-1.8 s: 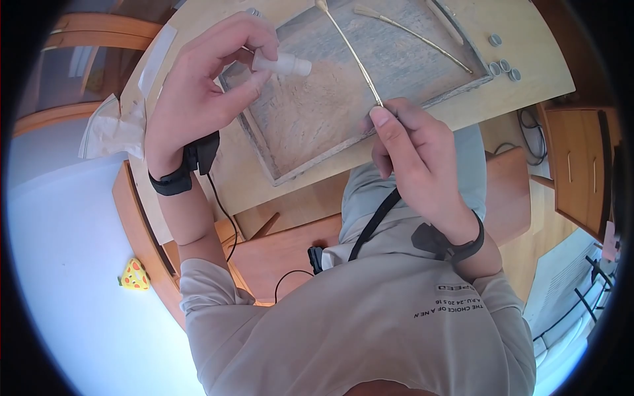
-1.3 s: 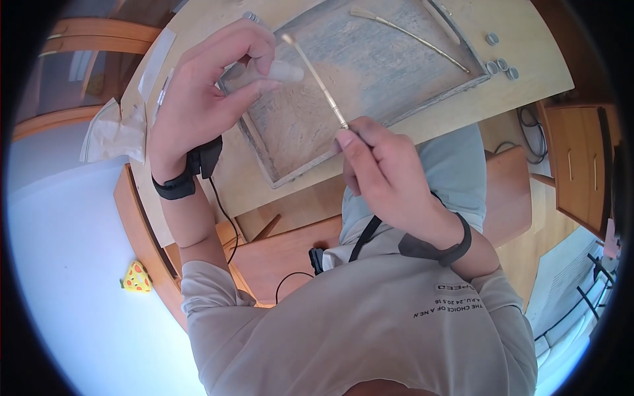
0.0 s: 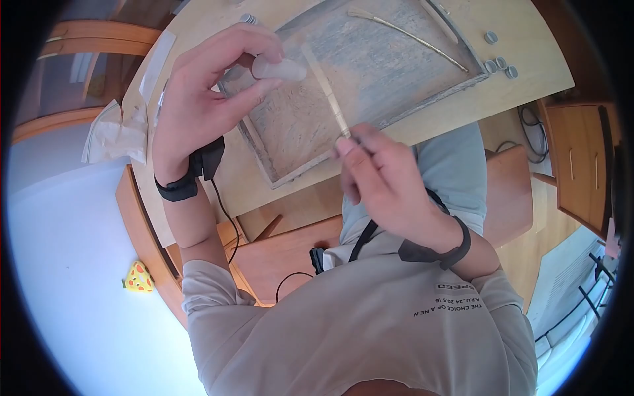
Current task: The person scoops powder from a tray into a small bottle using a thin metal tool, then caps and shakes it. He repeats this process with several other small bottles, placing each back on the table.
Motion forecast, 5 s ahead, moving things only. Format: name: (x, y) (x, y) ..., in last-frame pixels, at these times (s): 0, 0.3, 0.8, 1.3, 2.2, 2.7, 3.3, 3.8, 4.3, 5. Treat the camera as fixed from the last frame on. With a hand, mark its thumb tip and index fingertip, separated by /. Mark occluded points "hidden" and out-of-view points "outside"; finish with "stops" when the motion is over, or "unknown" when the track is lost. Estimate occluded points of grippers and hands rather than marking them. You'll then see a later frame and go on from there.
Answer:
small frosted bottle: (279, 69) (225, 64) (184, 121) (200, 109) hidden hidden hidden hidden hidden hidden
small frosted bottle: hidden (243, 36) (243, 36) (243, 36) (239, 36) (255, 57) (290, 65) (284, 64) (275, 65) (280, 82)
silver screw cap: hidden (236, 31) (236, 31) (236, 31) (234, 30) (267, 50) (312, 55) (304, 56) (296, 55) (297, 75)
thin gold metal spoon: (328, 93) (383, 72) (459, 62) (464, 59) (451, 51) stops
left hand: (267, 85)/(269, 63) (219, 86)/(197, 91) (194, 122)/(180, 104) (208, 111)/(197, 99) (240, 37)/(232, 27) (265, 63)/(276, 41) (289, 75)/(300, 46) (282, 80)/(292, 45) (275, 83)/(281, 53) (275, 94)/(292, 76)
right hand: (342, 145)/(342, 159) (401, 136)/(394, 151) (488, 107)/(476, 109) (494, 84)/(499, 78) (522, 115)/(522, 113) (416, 113)/(417, 87) (305, 72)/(324, 46) (303, 71)/(309, 39) (304, 72)/(302, 39) (324, 85)/(307, 64)

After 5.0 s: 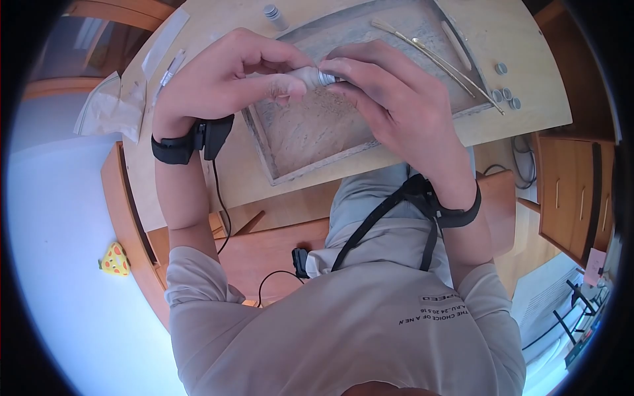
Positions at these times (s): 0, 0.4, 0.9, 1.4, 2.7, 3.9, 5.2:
small frosted bottle: (302, 79) (302, 81) (285, 77) (289, 76) (293, 67) (283, 57) (286, 51)
silver screw cap: (326, 76) (327, 77) (494, 75) hidden hidden (525, 95) (525, 95)
thin gold metal spoon: (463, 76) (463, 76) (463, 76) (463, 76) (461, 72) (383, 97) (347, 93)
left hand: (297, 91)/(315, 76) (298, 93)/(312, 78) (285, 88)/(286, 64) (291, 89)/(288, 65) (290, 80)/(296, 55) (259, 74)/(270, 42) (265, 67)/(277, 38)
right hand: (347, 90)/(338, 68) (334, 94)/(332, 67) (486, 78)/(497, 58) (530, 94)/(534, 89) (479, 84)/(485, 78) (411, 122)/(428, 111) (390, 111)/(374, 125)

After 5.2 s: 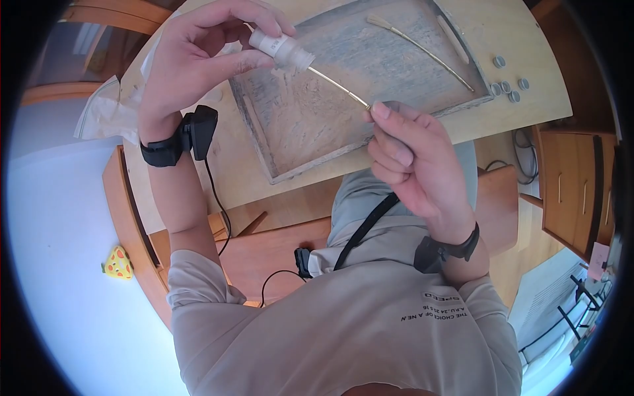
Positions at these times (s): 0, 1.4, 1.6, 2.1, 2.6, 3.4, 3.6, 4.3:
small frosted bottle: (281, 49) (283, 59) (284, 56) (299, 62) stops
thin gold metal spoon: (344, 89) (385, 122) (386, 115) (368, 84) (343, 101) (388, 77) (399, 80) (389, 82)
left hand: (261, 65)/(271, 36) (278, 70)/(284, 51) (274, 69)/(290, 48) (283, 76)/(300, 49) (288, 77)/(302, 52) (289, 78)/(298, 52) (284, 78)/(293, 53) (284, 75)/(298, 52)
right hand: (386, 105)/(371, 120) (393, 145)/(403, 134) (396, 143)/(401, 131) (368, 127)/(358, 129) (352, 132)/(334, 137) (403, 105)/(377, 113) (412, 101)/(384, 106) (401, 101)/(371, 105)

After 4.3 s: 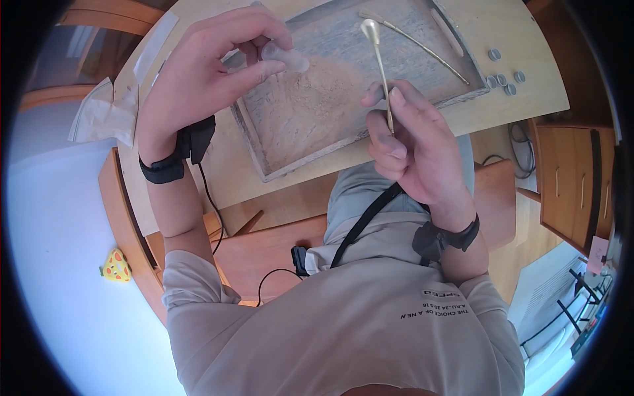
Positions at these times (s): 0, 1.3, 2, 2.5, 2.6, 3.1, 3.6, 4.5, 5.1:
small frosted bottle: (285, 57) (285, 59) (289, 55) (286, 54) (286, 55) (286, 53) (290, 49) (288, 54) (278, 43)
thin gold metal spoon: (382, 76) (372, 92) (372, 90) (363, 101) (363, 101) (363, 104) (373, 93) (359, 78) (384, 83)
left hand: (273, 70)/(287, 47) (269, 70)/(285, 46) (258, 67)/(268, 54) (266, 69)/(279, 43) (270, 71)/(283, 40) (266, 69)/(279, 42) (270, 67)/(280, 38) (274, 69)/(283, 42) (244, 56)/(253, 28)
right hand: (394, 94)/(363, 99) (387, 107)/(360, 119) (382, 104)/(356, 111) (376, 114)/(362, 126) (375, 114)/(360, 124) (373, 126)/(358, 118) (383, 125)/(365, 113) (374, 110)/(360, 114) (412, 114)/(410, 92)

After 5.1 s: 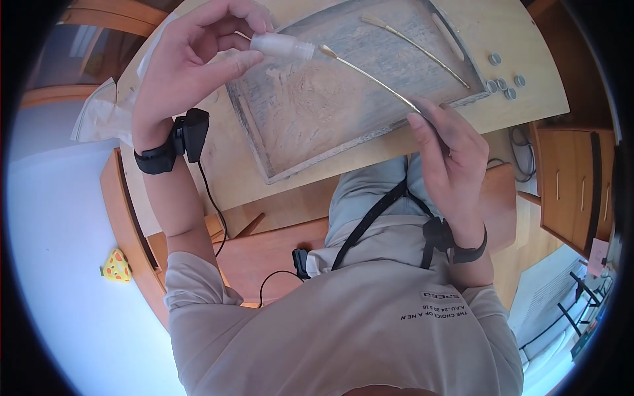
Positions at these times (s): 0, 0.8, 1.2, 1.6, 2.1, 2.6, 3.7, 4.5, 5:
small frosted bottle: (283, 47) (286, 48) (281, 45) (279, 46) (285, 60) (287, 63) (290, 55) (293, 57) (279, 52)
thin gold metal spoon: (386, 87) (348, 75) (343, 81) (366, 94) (399, 113) (384, 75) (367, 93) (356, 91) (348, 89)
left hand: (250, 59)/(259, 32) (250, 57)/(268, 34) (250, 52)/(265, 25) (250, 51)/(268, 28) (269, 69)/(280, 54) (270, 74)/(286, 54) (269, 67)/(288, 42) (261, 72)/(282, 46) (251, 68)/(275, 28)
right hand: (413, 117)/(411, 97) (374, 100)/(382, 89) (377, 97)/(358, 108) (398, 119)/(381, 123) (409, 128)/(408, 124) (406, 118)/(402, 115) (388, 130)/(385, 118) (380, 123)/(378, 95) (398, 112)/(366, 127)

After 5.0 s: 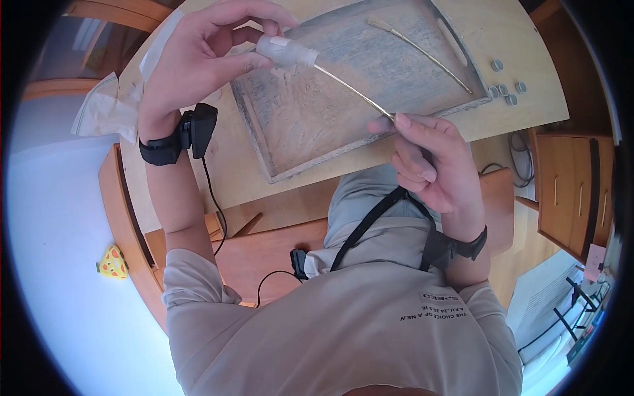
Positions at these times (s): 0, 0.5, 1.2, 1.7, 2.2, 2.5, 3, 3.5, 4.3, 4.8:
small frosted bottle: (287, 51) (293, 57) (297, 64) (298, 62) (298, 59) (295, 61) (293, 60) (294, 60) (292, 45) (283, 41)
thin gold metal spoon: (355, 91) (386, 101) (355, 83) (346, 99) (365, 97) (340, 102) (348, 101) (368, 88) (352, 104) (403, 84)
left hand: (258, 66)/(284, 28) (269, 64)/(290, 32) (290, 48)/(280, 49) (280, 70)/(292, 46) (278, 69)/(291, 56) (280, 74)/(289, 57) (281, 75)/(289, 53) (286, 70)/(292, 47) (280, 63)/(296, 32) (278, 61)/(290, 30)
right hand: (403, 115)/(371, 129) (414, 133)/(401, 125) (369, 132)/(367, 123) (369, 133)/(355, 133) (373, 136)/(366, 134) (357, 145)/(354, 142) (366, 143)/(364, 142) (377, 131)/(373, 135) (379, 150)/(357, 149) (422, 141)/(394, 137)

